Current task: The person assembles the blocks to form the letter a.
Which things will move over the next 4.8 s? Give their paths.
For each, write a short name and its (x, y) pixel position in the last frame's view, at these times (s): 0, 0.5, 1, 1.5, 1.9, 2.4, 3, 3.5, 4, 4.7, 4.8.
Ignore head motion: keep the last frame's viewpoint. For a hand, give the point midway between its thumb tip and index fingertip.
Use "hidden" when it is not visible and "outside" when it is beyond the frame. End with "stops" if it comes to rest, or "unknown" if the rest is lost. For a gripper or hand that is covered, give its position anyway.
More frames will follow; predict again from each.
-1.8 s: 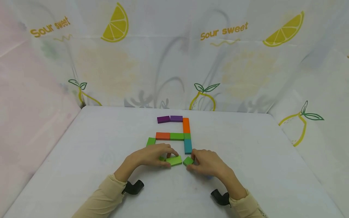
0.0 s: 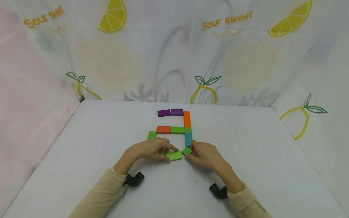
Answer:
left hand: (170, 158) (170, 158) (170, 158) (170, 158) (170, 158) (170, 157) (155, 155) (155, 154) (155, 154) (147, 134) (147, 135)
right hand: (186, 156) (185, 155) (185, 155) (185, 155) (185, 155) (185, 155) (183, 155) (183, 154) (184, 154) (200, 154) (202, 155)

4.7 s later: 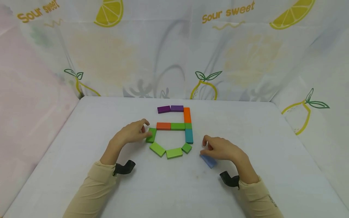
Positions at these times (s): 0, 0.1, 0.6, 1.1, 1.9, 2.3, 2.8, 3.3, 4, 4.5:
light blue rectangular block: (208, 160) (208, 160) (208, 159) (208, 159) (206, 159) (205, 158) (203, 158) stops
left hand: (147, 131) (147, 132) (148, 134) (148, 133) (160, 130) (159, 130) (159, 130) (150, 133) stops
right hand: (200, 151) (202, 151) (204, 156) (203, 157) (201, 157) (200, 157) (198, 156) stops

